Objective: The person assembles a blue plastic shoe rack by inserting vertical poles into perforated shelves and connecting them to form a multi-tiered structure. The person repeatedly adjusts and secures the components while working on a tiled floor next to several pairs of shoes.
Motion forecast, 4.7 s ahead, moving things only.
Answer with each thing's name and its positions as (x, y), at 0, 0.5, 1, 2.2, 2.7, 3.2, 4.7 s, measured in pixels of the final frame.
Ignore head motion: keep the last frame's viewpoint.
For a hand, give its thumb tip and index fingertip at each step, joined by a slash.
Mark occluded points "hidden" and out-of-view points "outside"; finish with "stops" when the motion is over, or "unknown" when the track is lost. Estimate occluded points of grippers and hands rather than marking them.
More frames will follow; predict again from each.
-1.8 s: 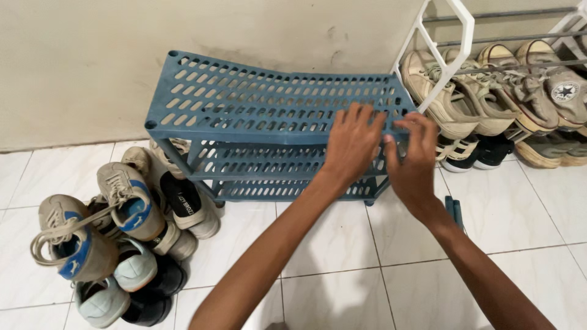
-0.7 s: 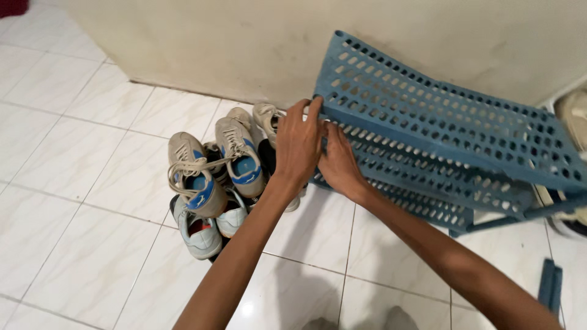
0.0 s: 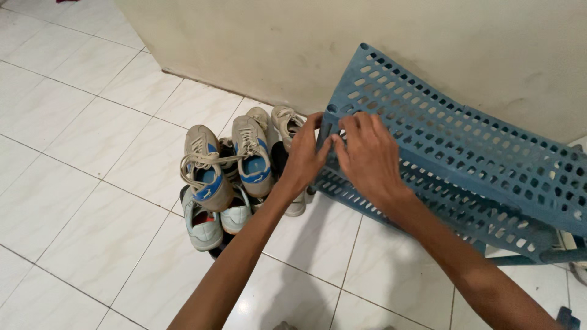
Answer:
blue perforated plastic shelf: (449, 147) (447, 138) (442, 140) (451, 123) (447, 121) (446, 116) (440, 117)
blue plastic pole: (323, 136) (321, 121) (317, 120) (320, 128) stops
left hand: (332, 136)/(324, 115) (334, 115)/(328, 103) (331, 109)/(329, 113) (333, 124)/(325, 116) (332, 119)/(329, 124) (331, 120)/(329, 123) (337, 121)/(333, 120)
right hand: (336, 139)/(342, 128) (346, 132)/(321, 96) (339, 126)/(321, 96) (343, 128)/(319, 103) (343, 131)/(319, 106) (343, 128)/(319, 107) (346, 131)/(323, 104)

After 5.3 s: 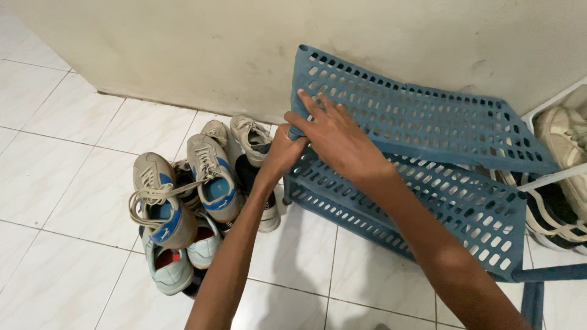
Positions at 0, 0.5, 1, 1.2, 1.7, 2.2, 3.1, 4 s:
left hand: (310, 138)/(312, 140) (311, 130)/(310, 136) (313, 129)/(308, 135) (313, 127)/(307, 131) (316, 134)/(314, 135) (314, 123)/(312, 125) (313, 119)/(311, 123) (312, 122)/(312, 129)
right hand: (322, 137)/(291, 114) (319, 136)/(294, 114) (317, 136)/(293, 112) (317, 135)/(294, 111) (315, 142)/(294, 112) (320, 128)/(295, 106) (320, 124)/(297, 99) (323, 127)/(292, 106)

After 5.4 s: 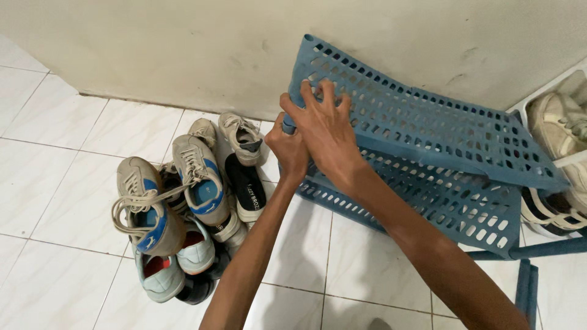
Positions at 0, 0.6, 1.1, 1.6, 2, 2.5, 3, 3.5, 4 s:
blue perforated plastic shelf: (417, 121) (407, 124) (417, 129) (411, 126) (407, 126) (408, 125) (403, 121) (407, 110) (415, 120)
blue plastic pole: (288, 130) (286, 127) (288, 130) (285, 128) (285, 129) (288, 131) (285, 128) (273, 126) (285, 149)
left hand: (306, 116)/(301, 121) (306, 123)/(303, 132) (305, 114)/(297, 111) (304, 125)/(304, 127) (304, 122)/(299, 134) (304, 119)/(298, 120) (306, 125)/(304, 130) (281, 102)/(285, 120) (281, 102)/(284, 84)
right hand: (308, 126)/(285, 95) (313, 124)/(287, 96) (309, 127)/(290, 93) (305, 131)/(288, 93) (307, 122)/(287, 91) (305, 122)/(287, 93) (313, 123)/(286, 92) (332, 81)/(311, 41) (326, 122)/(303, 90)

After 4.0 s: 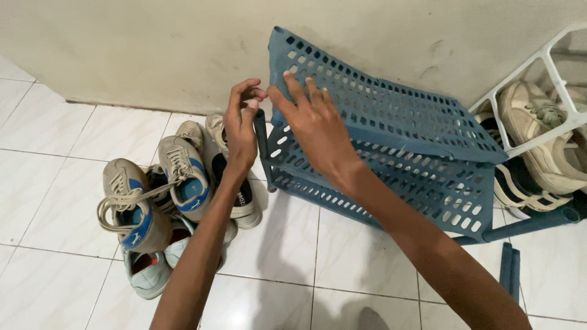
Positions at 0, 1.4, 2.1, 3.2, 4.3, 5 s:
blue perforated plastic shelf: (381, 108) (455, 154) (515, 185) outside outside outside
blue plastic pole: (534, 224) (534, 224) (534, 224) hidden hidden (494, 200)
left hand: (254, 99)/(257, 82) (292, 131)/(288, 109) (328, 135)/(333, 111) (508, 203)/(497, 169) outside (577, 241)/(571, 224)
right hand: (299, 115)/(273, 85) (413, 179)/(396, 150) (479, 195)/(478, 173) outside outside outside

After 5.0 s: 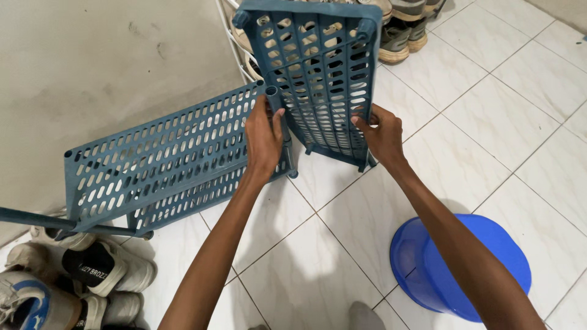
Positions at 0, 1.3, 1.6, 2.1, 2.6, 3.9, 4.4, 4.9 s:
blue perforated plastic shelf: (319, 82) (291, 64) (291, 62) (292, 80) stops
blue plastic pole: (277, 110) (228, 104) (228, 106) (249, 99) (324, 133) (334, 141) (348, 165) (348, 165)
left hand: (281, 108)/(273, 98) (232, 98)/(219, 88) (232, 97)/(219, 86) (251, 87)/(235, 78) (329, 123)/(322, 123) (288, 159)/(292, 144) (257, 150)/(259, 141) (165, 181)/(154, 170)
right hand: (352, 119)/(356, 114) (321, 89)/(331, 77) (319, 98)/(339, 76) (320, 105)/(345, 84) (334, 147)/(335, 133) (333, 148)/(338, 144) (272, 148)/(277, 143) (171, 182)/(176, 172)

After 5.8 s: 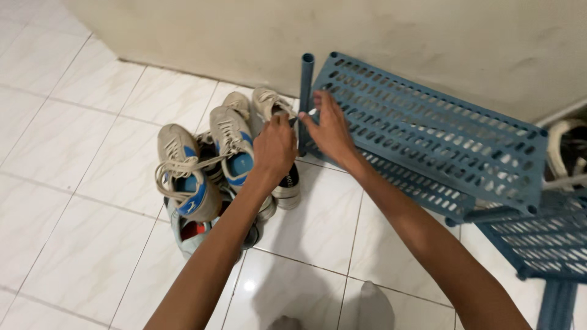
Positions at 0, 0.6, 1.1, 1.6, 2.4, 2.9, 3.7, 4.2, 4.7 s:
blue plastic pole: (305, 87) (287, 80) (297, 71) (302, 70) (470, 166) (553, 258) (583, 321) (547, 282) (551, 275)
left hand: (291, 135)/(286, 121) (284, 115)/(279, 102) (295, 120)/(282, 103) (313, 120)/(305, 99) (469, 164)/(485, 153) (560, 254)/(581, 249) (565, 306)/outside (553, 302)/(574, 287) (533, 288)/(561, 280)
right hand: (301, 113)/(316, 93) (281, 100)/(283, 92) (286, 99)/(293, 89) (307, 101)/(315, 90) (503, 192)/(511, 175) outside outside (559, 314)/(562, 316) (558, 304)/(580, 300)

